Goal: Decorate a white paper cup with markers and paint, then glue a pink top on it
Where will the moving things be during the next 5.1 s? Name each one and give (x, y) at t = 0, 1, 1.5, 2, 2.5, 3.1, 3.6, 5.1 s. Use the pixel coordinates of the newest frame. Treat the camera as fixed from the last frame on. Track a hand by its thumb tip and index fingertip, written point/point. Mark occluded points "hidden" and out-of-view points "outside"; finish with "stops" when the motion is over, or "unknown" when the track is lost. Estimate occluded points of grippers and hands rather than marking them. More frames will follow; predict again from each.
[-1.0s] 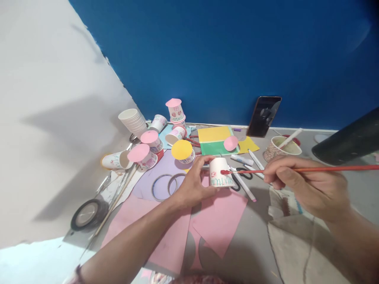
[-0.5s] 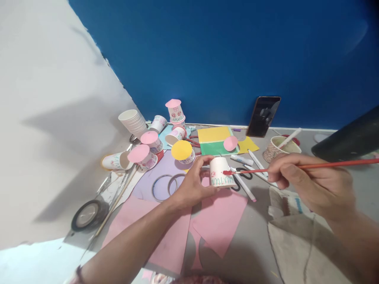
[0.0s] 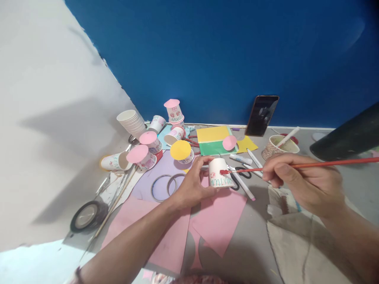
long red paintbrush: (302, 166) (306, 163) (306, 164) (308, 164) (311, 164) (313, 162) (313, 165) (316, 169)
left hand: (220, 191)/(216, 161) (223, 191)/(216, 161) (221, 192)/(217, 162) (222, 191)/(218, 162) (227, 193)/(218, 162) stops
right hand: (273, 164)/(266, 177) (277, 162)/(269, 175) (275, 162)/(266, 176) (273, 164)/(265, 176) (281, 162)/(270, 174) (278, 161)/(270, 174) (277, 165)/(271, 178) (286, 166)/(277, 180)

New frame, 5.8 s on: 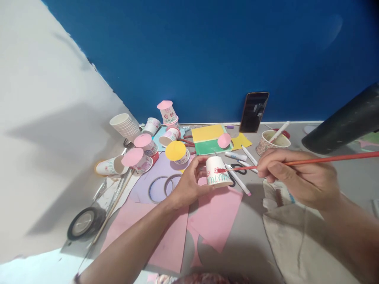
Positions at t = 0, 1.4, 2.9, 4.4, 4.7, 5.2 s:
long red paintbrush: (299, 163) (295, 161) (289, 160) stops
right hand: (270, 162)/(263, 177) (273, 158)/(266, 156) (259, 161)/(255, 171) (258, 161)/(254, 173) (258, 162)/(254, 172) (255, 162)/(253, 173)

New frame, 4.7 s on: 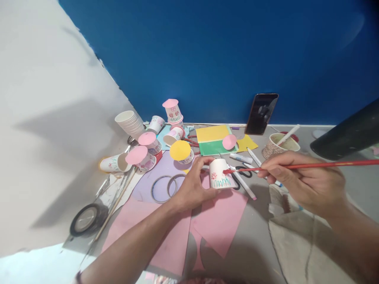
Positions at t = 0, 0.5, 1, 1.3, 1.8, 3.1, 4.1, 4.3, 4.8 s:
long red paintbrush: (302, 166) (302, 167) (303, 165) (304, 163) (308, 163) (310, 167) (310, 171) (310, 171) (308, 175)
right hand: (268, 166)/(263, 176) (265, 166)/(261, 178) (268, 164)/(263, 175) (271, 162)/(266, 172) (270, 162)/(267, 174) (272, 167)/(269, 173) (276, 173)/(270, 177) (278, 174)/(271, 176) (272, 176)/(268, 182)

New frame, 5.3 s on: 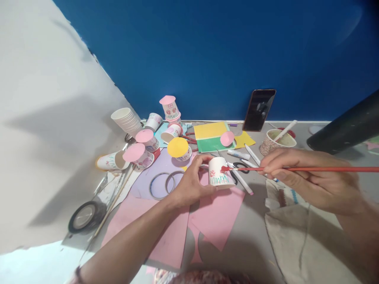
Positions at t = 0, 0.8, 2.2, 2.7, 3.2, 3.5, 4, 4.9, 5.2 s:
white paper cup with flower drawings: (220, 172) (221, 172) (220, 173) (221, 173) (220, 172) (221, 171) (220, 171) (212, 161) (215, 163)
long red paintbrush: (303, 169) (304, 169) (305, 175) (308, 175) (310, 174) (309, 175) (309, 177) outside outside
left hand: (222, 190)/(215, 159) (222, 190)/(216, 159) (224, 191)/(217, 161) (223, 191)/(216, 160) (224, 190)/(215, 159) (225, 189)/(216, 159) (225, 189)/(215, 159) (211, 173)/(204, 151) (213, 173)/(205, 152)
right hand: (271, 170)/(266, 175) (271, 171)/(267, 176) (270, 176)/(269, 186) (272, 173)/(270, 183) (275, 173)/(273, 183) (274, 175)/(272, 185) (271, 175)/(270, 186) (332, 107)/(317, 117) (338, 96)/(332, 111)

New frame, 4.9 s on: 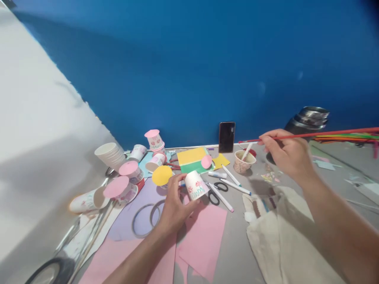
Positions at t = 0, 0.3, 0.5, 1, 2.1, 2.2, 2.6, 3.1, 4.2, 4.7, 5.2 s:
long red paintbrush: (308, 135) (295, 117) (267, 130) (250, 127) stops
white marker with pink end: (221, 197) (221, 197) (221, 197) (221, 197) (221, 197) (221, 197) (219, 195) (227, 192) (226, 203) stops
white marker with green end: (231, 175) (231, 175) (231, 175) (231, 175) (231, 175) (231, 175) (231, 175) (231, 175) (231, 176) (230, 172) (237, 181)
left hand: (196, 198)/(188, 177) (197, 198)/(189, 178) (198, 197)/(190, 178) (200, 196)/(189, 175) (193, 197)/(187, 175) (192, 197)/(187, 175) (195, 199)/(188, 176) (195, 203)/(194, 179) (198, 199)/(191, 179) (192, 203)/(187, 175) (192, 206)/(191, 178)
right hand: (264, 138)/(260, 144) (270, 129)/(271, 137) (253, 139)/(255, 136) (254, 135)/(254, 137) (236, 191)/(237, 195) (230, 198)/(233, 201) (226, 202)/(221, 193) (235, 221)/(218, 185) (236, 182)/(239, 184) (235, 182)/(232, 177) (236, 181)/(234, 182)

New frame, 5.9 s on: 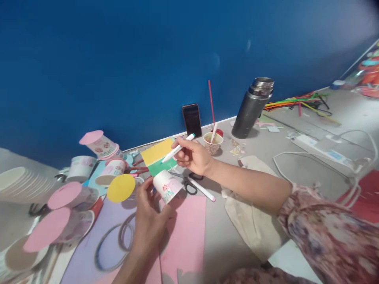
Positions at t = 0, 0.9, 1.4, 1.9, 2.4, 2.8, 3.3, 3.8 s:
white paper cup with flower drawings: (168, 187) (169, 187) (177, 193) (178, 195) stops
white marker with green end: (178, 148) (198, 165) (202, 170) (200, 179) stops
left hand: (171, 201)/(155, 179) (170, 205)/(155, 180) (172, 212)/(169, 180) (174, 213)/(172, 181) (174, 213)/(173, 182) stops
right hand: (174, 137)/(177, 149) (192, 156)/(193, 164) (192, 172)/(195, 177) (190, 183)/(191, 186) stops

